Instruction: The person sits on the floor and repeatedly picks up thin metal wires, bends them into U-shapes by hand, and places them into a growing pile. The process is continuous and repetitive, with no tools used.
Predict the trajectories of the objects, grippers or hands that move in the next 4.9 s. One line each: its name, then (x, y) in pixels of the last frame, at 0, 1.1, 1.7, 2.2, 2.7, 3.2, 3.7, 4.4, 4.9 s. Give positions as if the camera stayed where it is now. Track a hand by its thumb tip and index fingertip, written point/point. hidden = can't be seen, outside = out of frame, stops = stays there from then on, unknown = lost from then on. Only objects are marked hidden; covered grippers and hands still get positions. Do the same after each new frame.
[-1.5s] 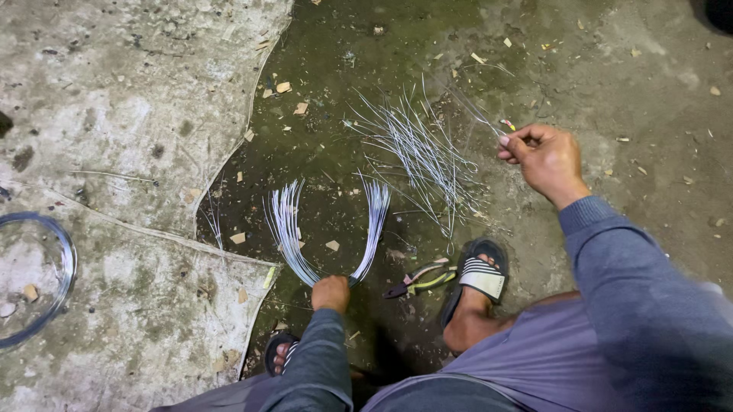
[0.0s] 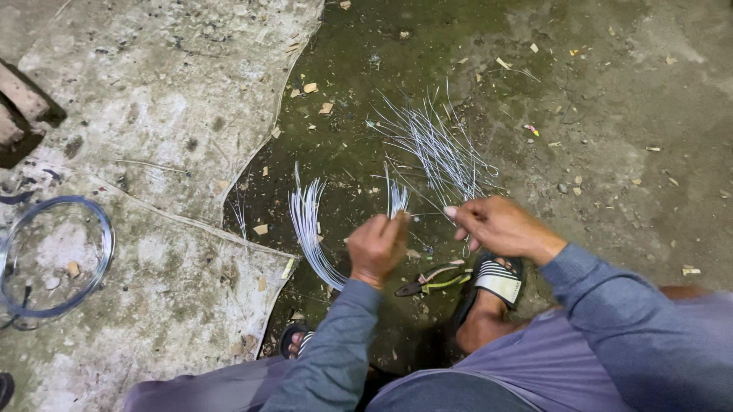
thin silver wire: (403, 214) (428, 209) (433, 314) (354, 256) (363, 254) (363, 254) (401, 233) (390, 226) (362, 232)
left hand: (410, 214)/(403, 215) (306, 190)/(303, 171) (351, 183)/(356, 166) (422, 200)/(423, 180) (446, 206)/(455, 203) (446, 208)/(456, 207) (356, 181)/(369, 182) (330, 177)/(342, 180) (206, 201)/(234, 202)
right hand: (451, 214)/(460, 231) (479, 185)/(473, 158) (423, 252)/(411, 244) (442, 200)/(447, 175) (455, 197)/(447, 191) (454, 194)/(454, 179) (404, 247)/(399, 231) (422, 247)/(423, 238) (459, 253)/(466, 242)

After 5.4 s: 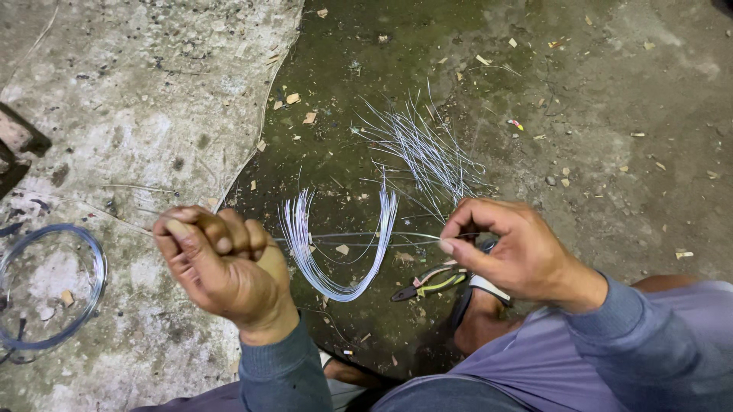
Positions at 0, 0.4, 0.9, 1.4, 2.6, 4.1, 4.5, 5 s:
thin silver wire: (338, 236) (353, 166) (345, 181) (331, 173) (340, 267) (388, 132) (314, 148) (390, 135)
left hand: (176, 228)/(200, 223) (363, 202)/(351, 197) (432, 222)/(433, 218) (427, 218)/(426, 213) (425, 230)/(420, 233) (434, 235)/(435, 245) (436, 236)/(429, 230) (432, 237)/(432, 249)
right hand: (449, 250)/(452, 241) (451, 212)/(452, 214) (442, 229)/(440, 227) (444, 220)/(442, 226) (437, 236)/(441, 235) (454, 246)/(452, 234) (453, 231)/(449, 236) (449, 247)/(447, 238)

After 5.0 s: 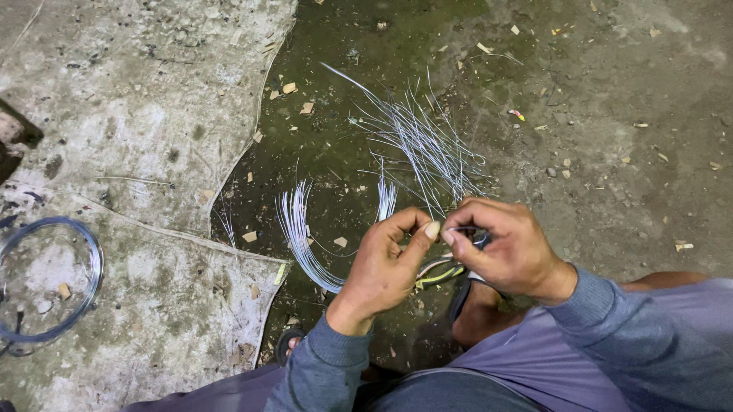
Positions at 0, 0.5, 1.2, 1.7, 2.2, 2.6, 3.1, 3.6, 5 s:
thin silver wire: (393, 124) (344, 254) (355, 252) (499, 214) (591, 160) (558, 66) (492, 130) hidden hidden
left hand: (435, 230)/(435, 241) (427, 225)/(420, 203) (446, 250)/(448, 245) (442, 242)/(443, 239) (427, 247)/(430, 239) (356, 274)/(354, 263) (356, 276)/(355, 268) (355, 273)/(355, 262) (354, 203)/(350, 200)
right hand: (453, 240)/(451, 231) (447, 227)/(452, 218) (457, 224)/(475, 239) (541, 190)/(546, 203) (637, 102)/(633, 113) (608, 99)/(603, 108) (528, 153)/(541, 144) (481, 210)/(480, 183) (468, 208)/(467, 190)

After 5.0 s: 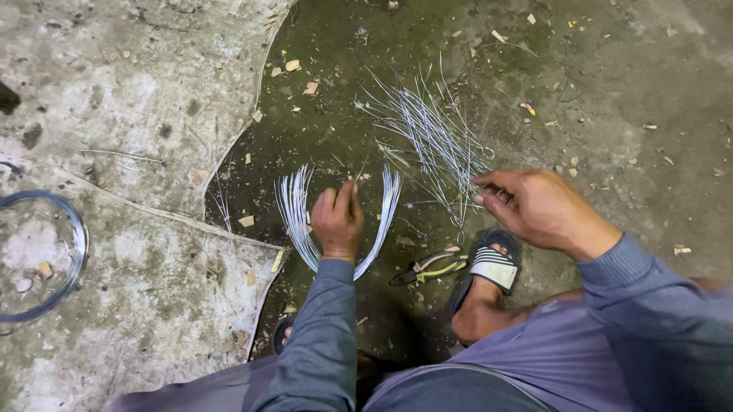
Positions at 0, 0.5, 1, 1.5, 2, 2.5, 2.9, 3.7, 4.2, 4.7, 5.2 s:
thin silver wire: (357, 179) (456, 211) (431, 224) (408, 175) (426, 317) (433, 218) (446, 218) (447, 221) (439, 210) (402, 226) (374, 226)
left hand: (354, 190)/(350, 186) (453, 223)/(461, 203) (305, 174)/(289, 152) (309, 166)/(309, 143) (361, 168)/(365, 151) (429, 188)/(428, 174) (440, 194)/(440, 174) (443, 195)/(444, 182) (422, 182)/(430, 171) (357, 172)/(369, 161) (264, 181)/(277, 171)
right hand: (480, 202)/(478, 183) (482, 168)/(475, 151) (514, 152)/(506, 133) (463, 204)/(453, 186) (423, 267)/(419, 269) (456, 194)/(455, 161) (452, 196)/(454, 169) (453, 191)/(450, 171) (449, 199)/(451, 160) (411, 232)/(410, 221) (456, 247)/(463, 236)

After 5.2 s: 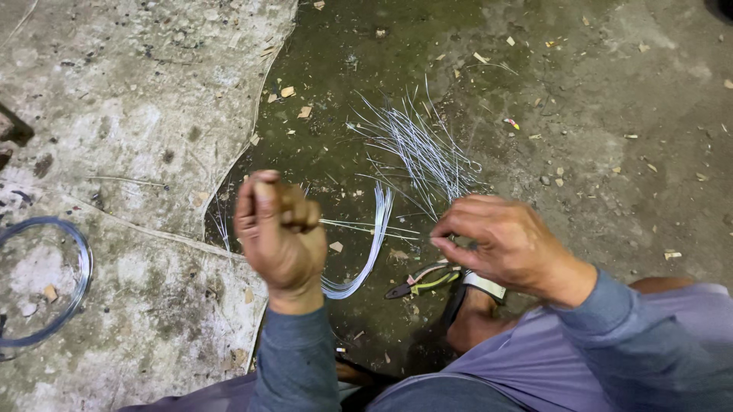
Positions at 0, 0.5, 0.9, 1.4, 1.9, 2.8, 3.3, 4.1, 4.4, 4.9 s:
thin silver wire: (361, 228) (347, 234) (347, 229) (352, 160) (354, 172) (375, 143) (402, 146) (399, 134) (398, 139) (360, 122)
left hand: (261, 190)/(272, 180) (176, 223)/(192, 213) (180, 220)/(197, 211) (418, 199)/(409, 196) (436, 212)/(439, 204) (434, 212)/(432, 211) (434, 233)/(439, 244) (441, 230)/(434, 244) (442, 229)/(438, 239) (444, 225)/(436, 219)
right hand: (438, 247)/(444, 236) (456, 242)/(462, 231) (459, 241)/(460, 233) (454, 201)/(454, 204) (449, 218)/(444, 221) (446, 216)/(446, 221) (453, 257)/(446, 241) (456, 244)/(455, 234) (463, 243)/(458, 229) (462, 222)/(456, 227)

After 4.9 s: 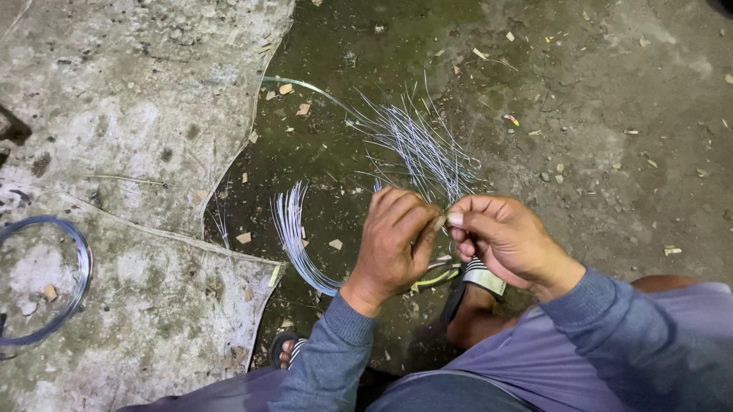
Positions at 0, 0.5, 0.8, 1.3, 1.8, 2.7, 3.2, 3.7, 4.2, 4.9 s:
thin silver wire: (357, 116) (444, 233) (440, 217) (433, 212) (513, 201) (490, 125) hidden hidden hidden hidden
thin silver wire: hidden hidden hidden hidden hidden hidden hidden (354, 269) (367, 199) (422, 245)
left hand: (444, 220)/(436, 214) (437, 234)/(439, 244) (430, 223)/(424, 204) (426, 211)/(423, 201) (443, 235)/(447, 227) (353, 286)/(342, 267) (344, 282)/(345, 285) (346, 275)/(346, 264) (360, 199)/(357, 200) (315, 185)/(268, 168)
right hand: (462, 217)/(455, 221) (454, 243)/(456, 236) (451, 228)/(455, 219) (450, 210)/(453, 211) (553, 178)/(562, 188) (527, 135)/(524, 141) (482, 194)/(488, 173) (453, 220)/(449, 194) (437, 218)/(438, 201) (497, 152)/(490, 129)

